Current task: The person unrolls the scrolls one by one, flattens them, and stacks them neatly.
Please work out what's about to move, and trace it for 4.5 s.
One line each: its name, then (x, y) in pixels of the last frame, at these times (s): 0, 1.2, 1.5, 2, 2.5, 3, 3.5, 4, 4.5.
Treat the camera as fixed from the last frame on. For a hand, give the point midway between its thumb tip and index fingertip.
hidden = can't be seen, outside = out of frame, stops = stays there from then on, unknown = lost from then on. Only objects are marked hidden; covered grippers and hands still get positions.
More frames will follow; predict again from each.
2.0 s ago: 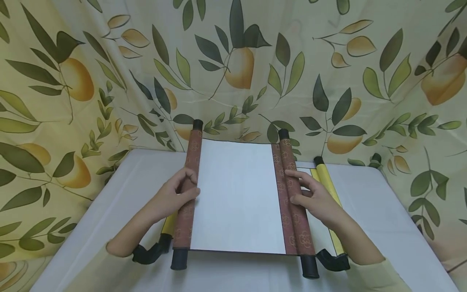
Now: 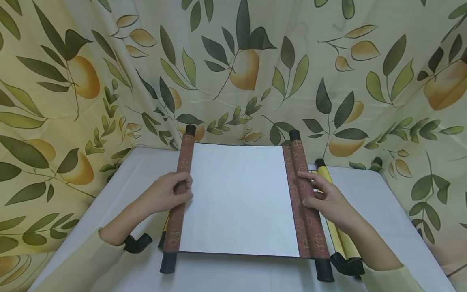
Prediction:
left hand: (198, 192) (193, 187) (192, 189) (187, 187) (184, 184) (182, 186) (178, 185) (173, 183) (173, 184)
right hand: (308, 186) (314, 187) (313, 187) (315, 188) (317, 189) (319, 189) (320, 189) (322, 190) (323, 191)

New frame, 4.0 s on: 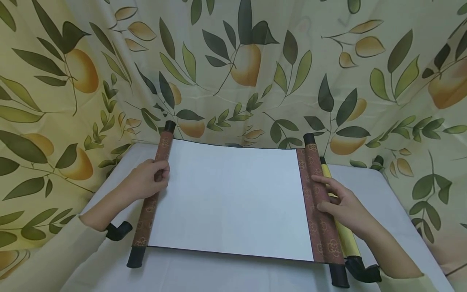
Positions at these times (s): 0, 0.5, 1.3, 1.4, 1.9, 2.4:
red-brown patterned scroll with white paper: (238, 200) (238, 199) (238, 201) (237, 201) (233, 203) (228, 201)
right hand: (323, 189) (324, 190) (330, 194) (330, 195) (322, 195) (309, 196)

